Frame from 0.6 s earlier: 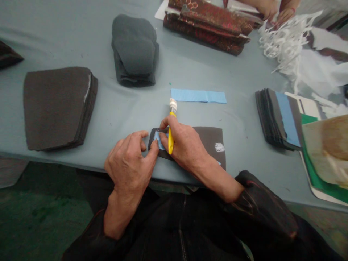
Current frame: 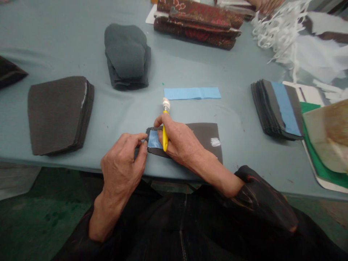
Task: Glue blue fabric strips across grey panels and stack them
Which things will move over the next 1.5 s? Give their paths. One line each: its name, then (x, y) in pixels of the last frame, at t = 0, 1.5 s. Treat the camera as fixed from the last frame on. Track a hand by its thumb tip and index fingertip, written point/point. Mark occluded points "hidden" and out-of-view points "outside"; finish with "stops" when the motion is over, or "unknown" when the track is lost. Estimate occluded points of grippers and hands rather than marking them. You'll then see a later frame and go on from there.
left hand: (144, 142)/(146, 137) (151, 139)/(154, 134)

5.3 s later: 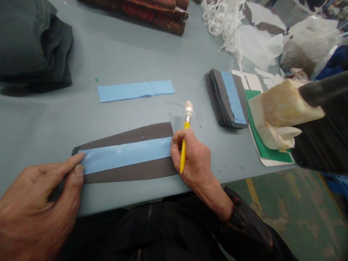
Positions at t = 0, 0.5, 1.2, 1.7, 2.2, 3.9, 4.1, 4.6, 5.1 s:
yellow-handled glue brush: (185, 138) (185, 137) (167, 163) (170, 163) (168, 162) (182, 169) (178, 168) (169, 165) (236, 167)
tapered grey panel: (129, 154) (128, 153) (124, 157) (129, 156) (129, 154) (124, 199) (122, 204) (131, 183) (162, 132)
blue fabric strip: (128, 154) (128, 154) (122, 157) (127, 156) (127, 154) (123, 199) (121, 205) (133, 182) (162, 133)
right hand: (177, 144)/(173, 143) (176, 144)/(171, 142) (150, 175)/(153, 168) (150, 180)/(155, 167) (149, 181)/(153, 166) (170, 170)/(170, 168) (168, 168)/(165, 165) (155, 169)/(156, 162) (223, 165)/(225, 163)

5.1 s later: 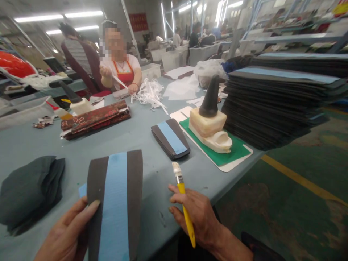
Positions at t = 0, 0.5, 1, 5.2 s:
yellow-handled glue brush: (183, 202) (197, 192) (196, 193) hidden
tapered grey panel: (115, 207) (170, 133) (171, 136) (174, 140)
blue fabric strip: (115, 207) (172, 132) (173, 136) (174, 141)
left hand: (110, 192)/(108, 190) (162, 133)/(162, 131) (163, 133)/(162, 135) (46, 217)/(32, 201)
right hand: (172, 206)/(170, 204) (190, 196)/(186, 198) (191, 196)/(185, 202) unknown

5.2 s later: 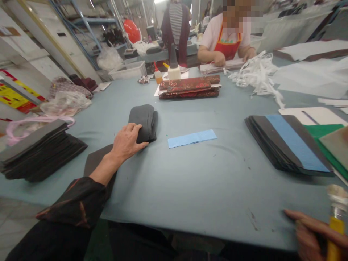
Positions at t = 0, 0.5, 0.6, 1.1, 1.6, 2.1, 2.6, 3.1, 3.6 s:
yellow-handled glue brush: hidden hidden hidden (333, 235) (222, 191) (219, 198) (229, 214) (206, 190) (219, 189)
dark grey-green fabric piece: (142, 120) (141, 121) (141, 118) (183, 171) (185, 191) (180, 189) (189, 190) (186, 189) (185, 192)
left hand: (146, 143)/(142, 128) (138, 137)/(140, 132) (136, 133)/(138, 132) (180, 203)/(194, 191) (156, 218)/(179, 216) (147, 205)/(163, 194) (196, 201)/(192, 177) (199, 200)/(195, 177) (179, 199)/(172, 175)

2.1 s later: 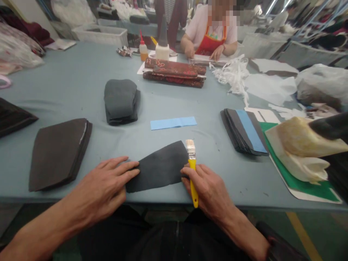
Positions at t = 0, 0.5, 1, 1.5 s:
yellow-handled glue brush: (193, 173) (200, 185) (183, 167) (194, 166)
dark grey-green fabric piece: (159, 167) (168, 168) (165, 168) (163, 171)
left hand: (122, 184)/(141, 173) (173, 177)/(171, 157) (175, 177)/(174, 157) (157, 176)/(151, 155)
right hand: (185, 177)/(181, 174) (188, 187)/(186, 183) (181, 170)/(173, 166) (185, 172)/(181, 164)

